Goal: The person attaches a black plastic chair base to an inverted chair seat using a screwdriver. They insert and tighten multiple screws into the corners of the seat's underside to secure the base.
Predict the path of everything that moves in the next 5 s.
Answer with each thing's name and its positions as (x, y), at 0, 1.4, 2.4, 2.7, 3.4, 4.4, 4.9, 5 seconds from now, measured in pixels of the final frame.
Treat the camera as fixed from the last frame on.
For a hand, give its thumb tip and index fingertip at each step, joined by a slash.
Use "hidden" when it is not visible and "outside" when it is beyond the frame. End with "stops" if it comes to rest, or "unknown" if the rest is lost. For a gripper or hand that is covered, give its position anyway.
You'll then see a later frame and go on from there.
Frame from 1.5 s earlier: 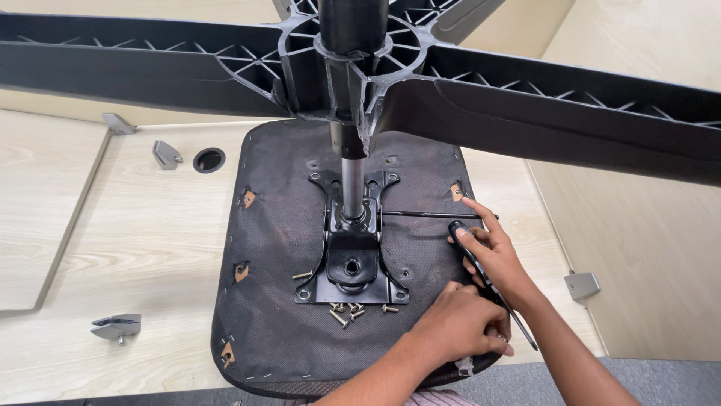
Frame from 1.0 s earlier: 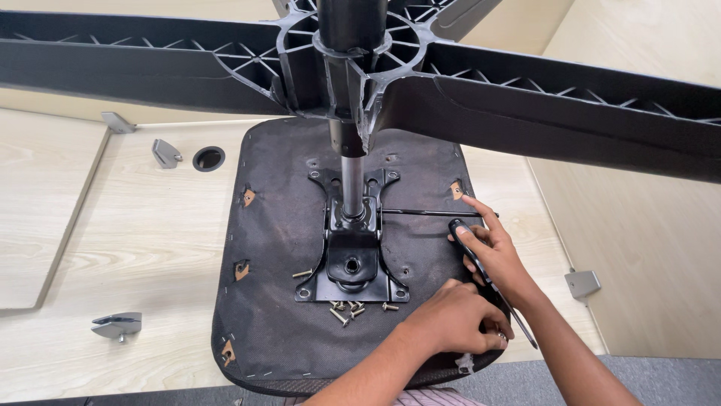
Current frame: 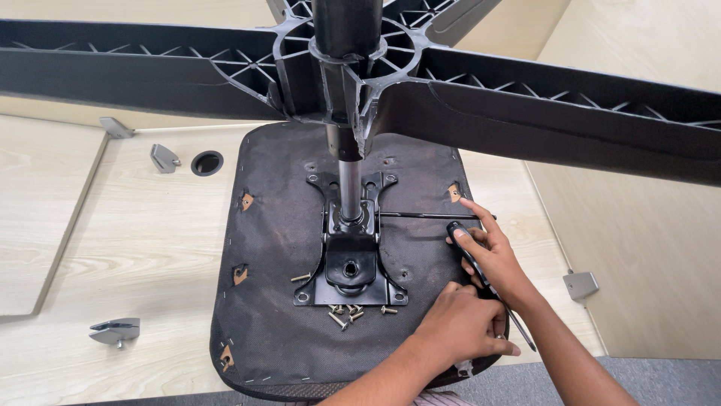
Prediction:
left hand: (518, 358)/(493, 339) (507, 361)/(507, 339) (507, 361)/(502, 337) (508, 354)/(497, 340) (517, 359)/(499, 341) (510, 352)/(499, 343) (520, 351)/(491, 336) (522, 350)/(491, 336)

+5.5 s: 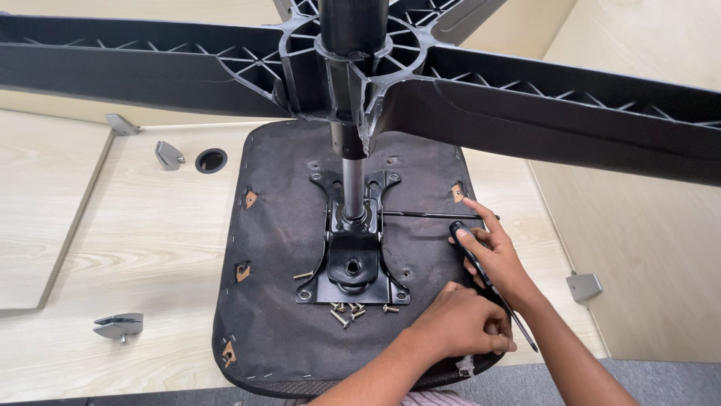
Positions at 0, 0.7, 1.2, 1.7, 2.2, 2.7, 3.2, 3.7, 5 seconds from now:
silver screw: hidden (502, 336) hidden hidden hidden hidden hidden hidden (467, 308)
left hand: (514, 351)/(500, 342) (503, 353)/(501, 345) (505, 350)/(506, 342) (512, 355)/(506, 340) (519, 354)/(491, 341) (511, 346)/(490, 339) (500, 344)/(504, 343) (515, 344)/(497, 336) (465, 317)/(462, 304)

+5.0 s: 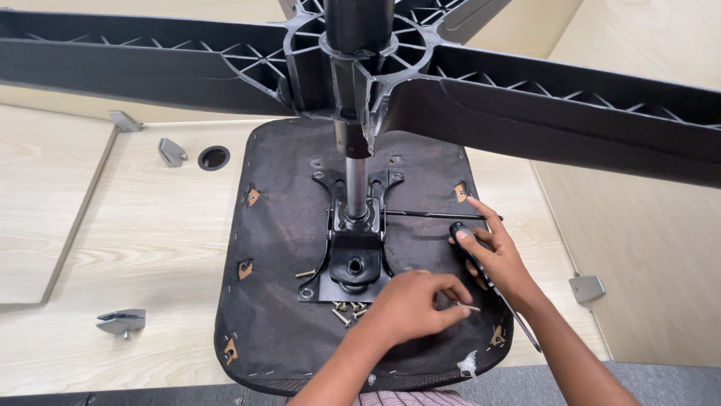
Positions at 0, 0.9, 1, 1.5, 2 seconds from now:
black-handled screwdriver: (496, 288) (433, 291) (428, 290) (417, 290) (417, 290)
silver screw: (470, 307) (342, 296) stops
left hand: (468, 315)/(465, 303) (338, 300)/(339, 288) (338, 300)/(338, 287) (329, 300)/(328, 281) (327, 268)/(308, 229)
right hand: (459, 236)/(471, 201) (413, 244)/(418, 219) (408, 245)/(418, 217) (412, 250)/(429, 228) (405, 273)/(434, 216)

